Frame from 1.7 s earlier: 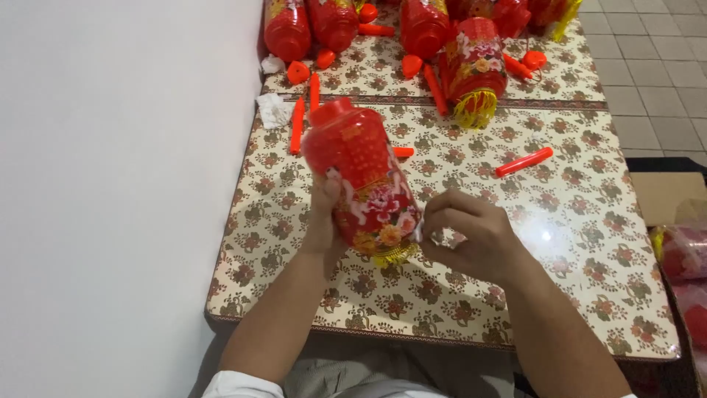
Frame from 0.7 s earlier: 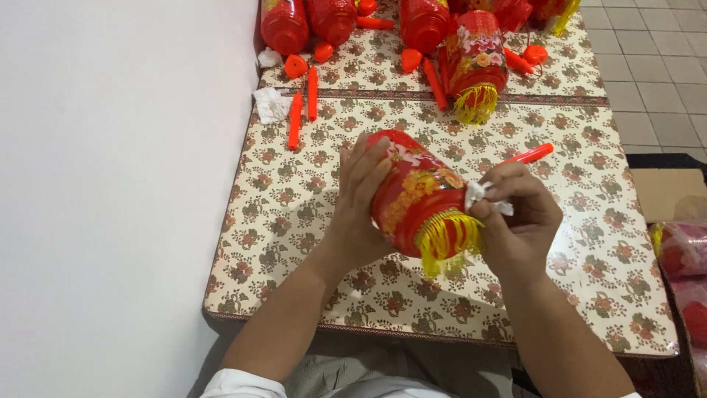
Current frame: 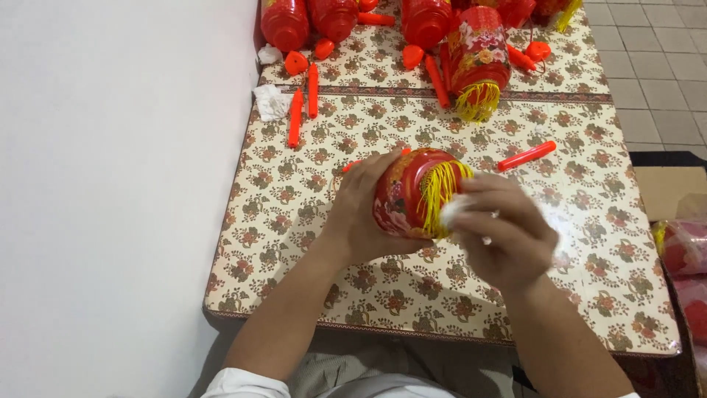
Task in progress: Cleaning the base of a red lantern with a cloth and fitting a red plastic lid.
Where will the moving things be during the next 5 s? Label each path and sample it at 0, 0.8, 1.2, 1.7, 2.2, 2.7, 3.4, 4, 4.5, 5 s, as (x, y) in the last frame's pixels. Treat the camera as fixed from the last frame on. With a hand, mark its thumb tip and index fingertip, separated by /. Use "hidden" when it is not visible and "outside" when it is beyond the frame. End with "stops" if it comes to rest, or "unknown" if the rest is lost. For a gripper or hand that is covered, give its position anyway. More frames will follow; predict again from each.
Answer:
red lantern with yellow fringe: (418, 195) (424, 203) (417, 194) (428, 228) (430, 211) (426, 208) (420, 209) (422, 212) (416, 205) (419, 205)
small crumpled white cloth: (455, 212) (526, 173) (454, 189) (445, 212) (520, 188) (529, 158) (455, 192) (468, 186) (458, 190) (457, 191)
left hand: (434, 242)/(403, 152) (419, 254)/(406, 164) (423, 242)/(398, 153) (414, 255)/(419, 183) (420, 255)/(412, 169) (416, 255)/(407, 166) (420, 249)/(406, 165) (418, 253)/(409, 169) (419, 245)/(403, 161) (420, 248)/(406, 162)
right hand: (445, 213)/(451, 223) (529, 170)/(544, 164) (453, 212)/(441, 202) (453, 217)/(443, 201) (527, 200)/(540, 180) (524, 166)/(546, 151) (471, 202)/(465, 192) (485, 190)/(471, 184) (472, 195)/(461, 197) (469, 196)/(456, 206)

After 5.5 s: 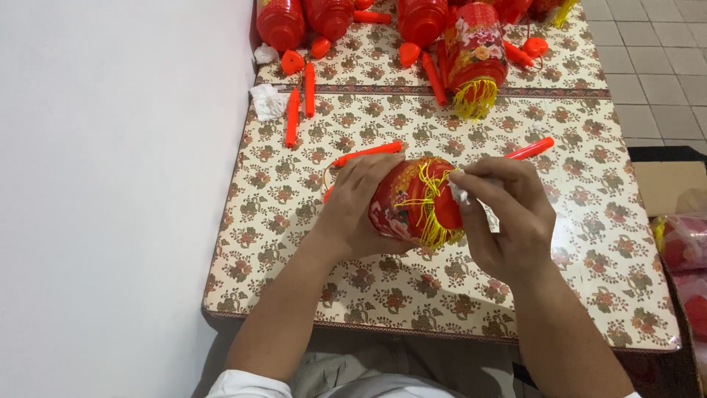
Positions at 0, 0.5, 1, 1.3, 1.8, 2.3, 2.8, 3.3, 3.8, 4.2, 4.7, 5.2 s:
red lantern with yellow fringe: (414, 201) (410, 195) (412, 192) (409, 193) (408, 186) (406, 186) (410, 195) (406, 193) (407, 194) (402, 182) (402, 174) (401, 184)
small crumpled white cloth: (460, 193) (458, 184) (472, 186) (443, 199) (437, 212) (447, 199) (453, 189) (452, 193) (457, 198) (477, 182) (428, 198) (430, 221)
left hand: (420, 244)/(403, 158) (416, 234)/(394, 152) (413, 235)/(392, 153) (415, 230)/(393, 154) (417, 219)/(387, 148) (414, 223)/(383, 146) (413, 235)/(392, 156) (411, 232)/(386, 154) (410, 238)/(389, 156) (408, 229)/(375, 146) (417, 219)/(367, 138) (423, 237)/(369, 142)
right hand: (474, 189)/(459, 175) (470, 185)/(453, 192) (474, 186)/(471, 187) (448, 205)/(442, 201) (451, 207)/(432, 218) (458, 207)/(440, 216) (464, 200)/(461, 197) (463, 204)/(453, 203) (468, 209)/(457, 209) (489, 174)/(477, 176) (429, 206)/(426, 199) (440, 225)/(434, 237)

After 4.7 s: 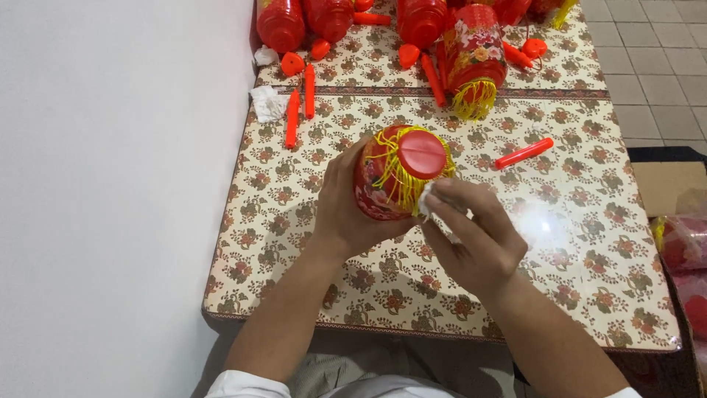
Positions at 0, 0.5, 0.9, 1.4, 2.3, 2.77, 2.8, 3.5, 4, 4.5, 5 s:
red lantern with yellow fringe: (401, 175) (400, 185) (405, 186) (407, 189) (405, 187) (405, 191) (405, 190) (407, 197) (404, 203) (402, 201) (403, 197)
small crumpled white cloth: (426, 199) (429, 222) (416, 230) (469, 161) (440, 197) (456, 177) (455, 179) (462, 188) (454, 197) (454, 208) (454, 203)
left hand: (416, 219)/(365, 139) (422, 238)/(368, 143) (428, 234)/(374, 145) (427, 238)/(375, 143) (430, 233)/(376, 143) (428, 242)/(376, 141) (426, 242)/(375, 142) (416, 248)/(382, 152) (413, 244)/(393, 149) (419, 258)/(383, 148) (421, 258)/(378, 150)
right hand: (427, 206)/(425, 200) (438, 225)/(432, 238) (419, 234)/(416, 240) (477, 169)/(467, 171) (452, 203)/(434, 199) (474, 187)/(450, 180) (474, 188)/(449, 182) (478, 193)/(453, 194) (472, 202)/(440, 206) (463, 210)/(439, 219) (466, 207)/(443, 212)

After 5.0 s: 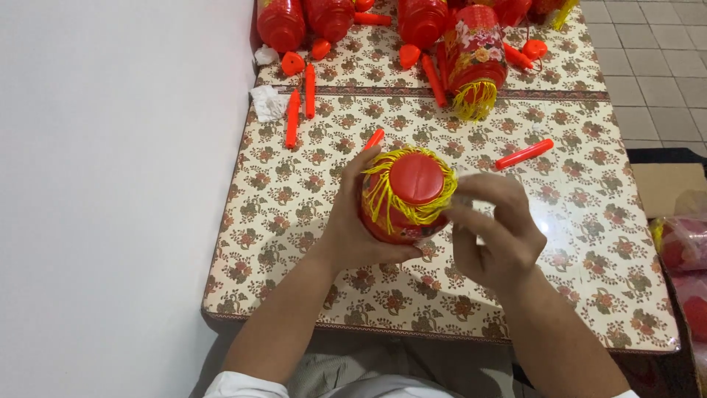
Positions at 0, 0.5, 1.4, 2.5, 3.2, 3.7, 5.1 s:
small crumpled white cloth: (456, 203) (459, 194) (454, 186) (445, 217) (441, 205) (425, 214) (433, 206)
left hand: (423, 259)/(380, 150) (419, 262)/(376, 152) (417, 253)/(377, 156) (421, 253)/(390, 154) (412, 244)/(376, 157) (420, 234)/(379, 155) (426, 238)/(376, 156)
right hand: (468, 207)/(445, 213) (467, 204)/(446, 213) (470, 197)/(447, 204) (453, 202)/(444, 214) (455, 199)/(439, 206) (455, 212)/(436, 221) (445, 210)/(432, 223)

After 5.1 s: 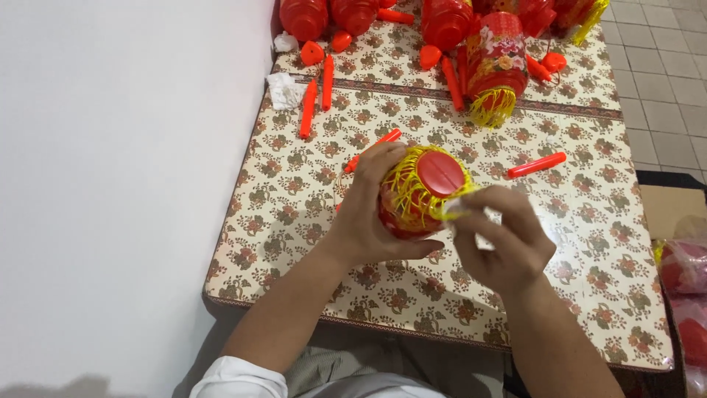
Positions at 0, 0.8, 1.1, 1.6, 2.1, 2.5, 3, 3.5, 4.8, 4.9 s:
small crumpled white cloth: (454, 208) (459, 208) (457, 204) (463, 210) (446, 223) (466, 218) (458, 223) (451, 226) (468, 207) (462, 221)
left hand: (446, 239)/(405, 152) (438, 233)/(401, 154) (438, 229)/(401, 154) (436, 245)/(404, 163) (429, 245)/(406, 161) (432, 245)/(403, 157) (433, 252)/(401, 160) stops
right hand: (466, 212)/(452, 225) (475, 199)/(461, 204) (472, 197)/(458, 203) (467, 201)/(466, 206) (462, 220)/(459, 223) (477, 209)/(470, 216) (465, 219)/(458, 224) (464, 221)/(455, 222) (473, 207)/(471, 214) (473, 221)/(467, 223)

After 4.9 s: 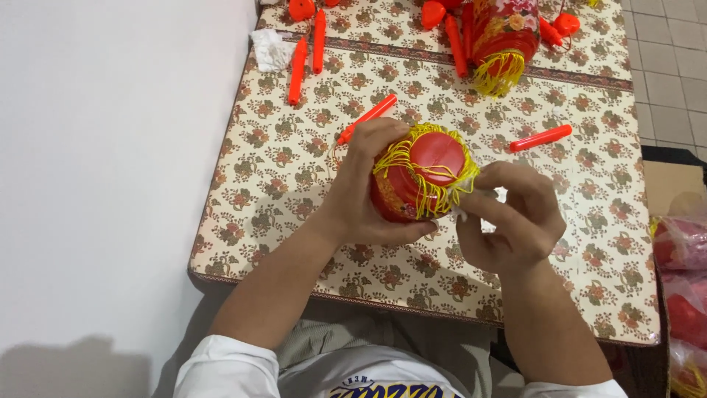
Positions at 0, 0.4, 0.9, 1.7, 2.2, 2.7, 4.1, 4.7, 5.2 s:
red lantern with yellow fringe: (422, 175) (418, 169) (418, 175) (417, 170) (419, 171) (414, 170) (408, 183) (402, 177) (398, 176)
small crumpled white cloth: (463, 197) (460, 192) (481, 181) (468, 184) (454, 195) (456, 185) (466, 186) (460, 169) (454, 177)
left hand: (431, 228)/(405, 133) (422, 215)/(400, 125) (430, 232)/(398, 128) (428, 223)/(399, 126) (426, 224)/(404, 129) (420, 216)/(401, 127) (414, 219)/(398, 123) (395, 203)/(374, 112) (385, 203)/(369, 112)
right hand: (474, 197)/(468, 199) (470, 194)/(461, 200) (479, 175)/(472, 186) (475, 188)/(467, 194) (463, 196)/(455, 201) (471, 187)/(462, 192) (472, 182)/(461, 193) (463, 169)/(460, 177) (459, 179)/(452, 180)

